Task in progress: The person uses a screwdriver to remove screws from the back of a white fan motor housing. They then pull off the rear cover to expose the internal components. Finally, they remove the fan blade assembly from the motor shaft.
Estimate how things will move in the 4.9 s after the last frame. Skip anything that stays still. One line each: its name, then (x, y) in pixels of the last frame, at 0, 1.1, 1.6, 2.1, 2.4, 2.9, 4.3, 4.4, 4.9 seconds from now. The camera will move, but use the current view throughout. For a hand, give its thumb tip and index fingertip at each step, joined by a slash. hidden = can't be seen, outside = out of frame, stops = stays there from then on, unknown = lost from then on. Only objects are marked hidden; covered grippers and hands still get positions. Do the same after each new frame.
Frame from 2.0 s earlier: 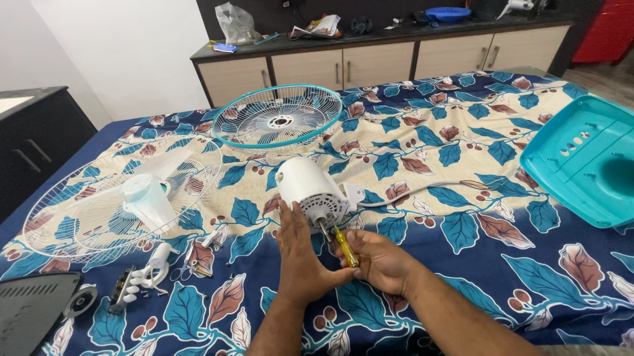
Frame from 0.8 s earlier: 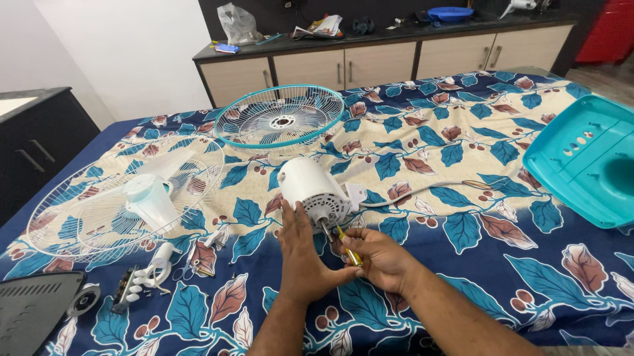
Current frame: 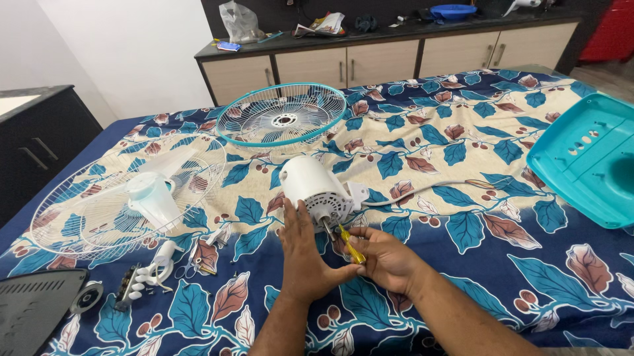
yellow-handled screwdriver: (350, 244) (346, 244) (347, 245) (367, 235) hidden hidden hidden hidden hidden
left hand: (363, 272)/(298, 202) (360, 269)/(294, 200) (361, 271)/(295, 201) (328, 229)/(281, 197) (291, 224)/(278, 211) (301, 225)/(286, 215) (301, 225)/(287, 216) (300, 226)/(283, 216) (323, 233)/(322, 244)
right hand: (354, 235)/(344, 230) (357, 240)/(344, 238) (355, 235)/(347, 234) (367, 246)/(370, 228) (348, 228)/(356, 218) (330, 218)/(337, 213) (333, 218)/(340, 214) (337, 214)/(342, 210) (326, 244)/(329, 238)

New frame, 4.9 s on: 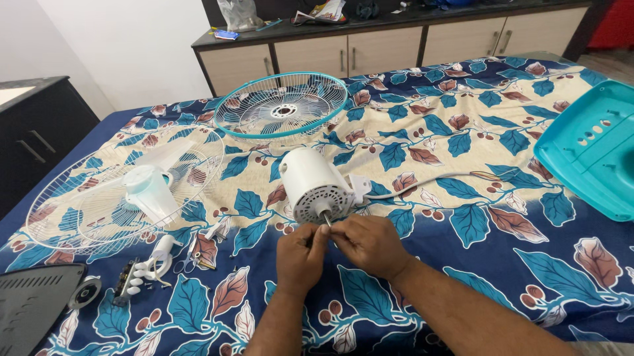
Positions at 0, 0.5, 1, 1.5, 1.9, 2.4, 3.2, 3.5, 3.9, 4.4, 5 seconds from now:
yellow-handled screwdriver: hidden hidden (383, 237) (383, 237) (378, 230) (380, 222) (342, 216) (343, 217) (343, 217) (343, 218) (340, 213)
small dark screw: (328, 226) (327, 222) hidden hidden hidden (226, 256) stops
left hand: (326, 227)/(326, 237) (322, 226)/(323, 227) (226, 253)/(220, 250) (218, 257)/(208, 246) (234, 239)/(221, 230) (346, 233)/(284, 194) (342, 233)/(286, 195) unknown
right hand: (330, 238)/(333, 231) (345, 226)/(346, 219) (374, 195)/(373, 196) (379, 193)/(381, 191) (372, 242)/(389, 226) (377, 233)/(386, 223) (348, 221)/(345, 238) (344, 224)/(345, 235) (345, 224)/(345, 236) (343, 215)/(343, 220) (339, 208)/(342, 221)

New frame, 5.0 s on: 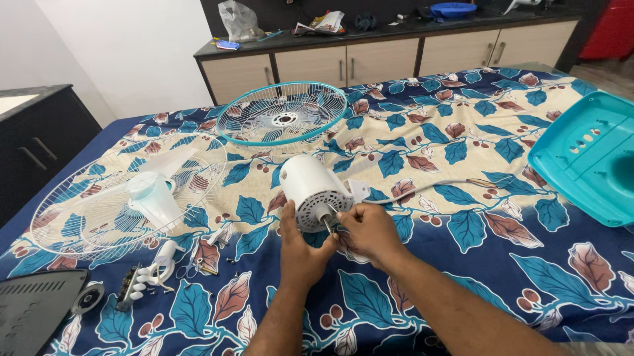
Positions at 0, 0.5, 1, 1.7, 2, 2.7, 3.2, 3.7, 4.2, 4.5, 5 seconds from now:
yellow-handled screwdriver: (340, 219) (342, 216) (351, 234) (357, 231) (351, 233) (348, 226) (339, 216) (343, 224) (340, 233) (348, 233) (340, 219)
left hand: (334, 238)/(288, 204) (335, 237)/(289, 204) (373, 255)/(348, 237) (322, 220)/(326, 238) (328, 222)/(340, 236) (331, 223)/(341, 240) (330, 223)/(340, 239) (330, 222)/(339, 235) (331, 213)/(341, 222) (326, 211)/(336, 226) (325, 216)/(336, 231)
right hand: (339, 214)/(342, 227) (337, 221)/(346, 214) (338, 209)/(340, 221) (356, 222)/(346, 228) (352, 218)/(340, 233) (342, 228)/(350, 225) (340, 215)/(343, 223) (338, 229)/(348, 225) (330, 240)/(343, 226) (353, 221)/(339, 232) (334, 221)/(339, 223)

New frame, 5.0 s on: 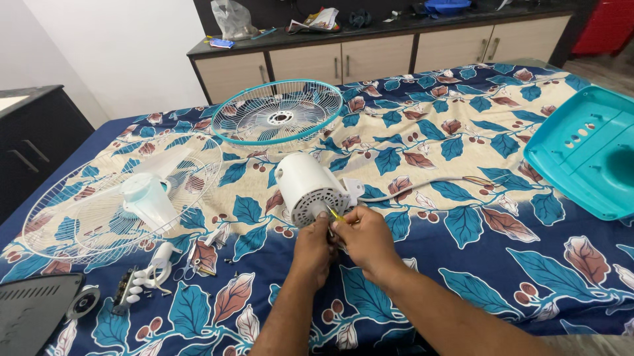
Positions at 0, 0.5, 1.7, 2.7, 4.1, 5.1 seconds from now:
yellow-handled screwdriver: (337, 217) (332, 211) (339, 236) (337, 217) (342, 213) (337, 217)
right hand: (331, 218)/(336, 221) (344, 220)/(339, 215) (351, 235)/(337, 238) (338, 226)/(347, 228) (341, 213)/(347, 216) (330, 223)/(343, 207)

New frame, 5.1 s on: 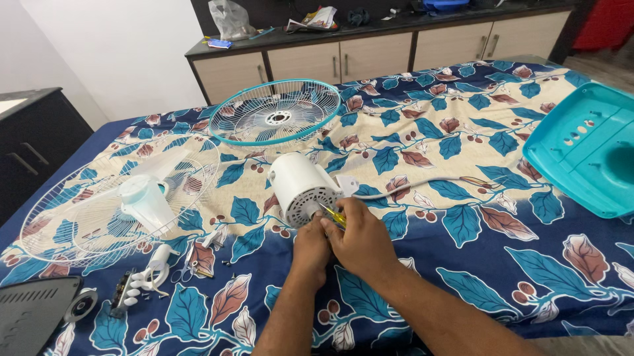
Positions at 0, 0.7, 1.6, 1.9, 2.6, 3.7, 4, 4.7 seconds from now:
yellow-handled screwdriver: (336, 217) (339, 213) (336, 236) (333, 233) (332, 237) (338, 227) (340, 225) (347, 223)
left hand: (318, 214)/(334, 224) (318, 211)/(331, 229) (320, 209)/(329, 222) (322, 212)/(330, 221) (322, 215)/(331, 221) (325, 211)/(329, 224) (328, 213)/(331, 219) (332, 215)/(337, 220)
right hand: (328, 222)/(341, 206) (335, 217)/(347, 202) (350, 240)/(335, 247) (337, 243)/(334, 242) (342, 238)/(335, 245) (341, 233)/(346, 236) (339, 236)/(347, 228) (343, 231)/(349, 222)

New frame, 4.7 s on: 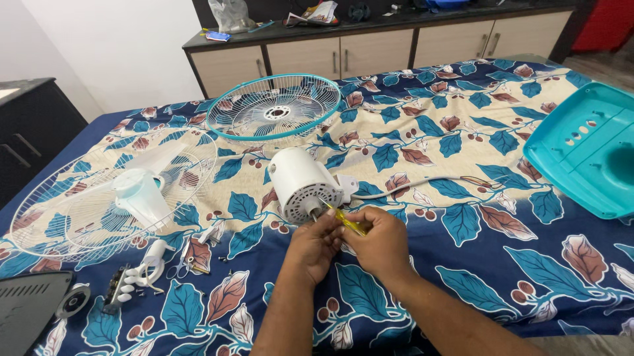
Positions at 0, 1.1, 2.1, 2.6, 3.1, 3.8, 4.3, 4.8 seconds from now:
yellow-handled screwdriver: (346, 221) (345, 214) (330, 207) (324, 203) (325, 206) (334, 211) (377, 197) (377, 207)
left hand: (330, 212)/(335, 217) (323, 205)/(325, 214) (317, 199)/(329, 207) (315, 198)/(332, 198) (315, 201)/(332, 198) (325, 204)/(339, 202) (325, 208)/(328, 212) (321, 198)/(308, 199)
right hand: (341, 229)/(347, 219) (338, 218)/(351, 197) (338, 216)/(339, 204) (332, 218)/(333, 205) (338, 217)/(336, 208) (335, 227)/(343, 212) (391, 192)/(395, 189) (393, 199)/(398, 196)

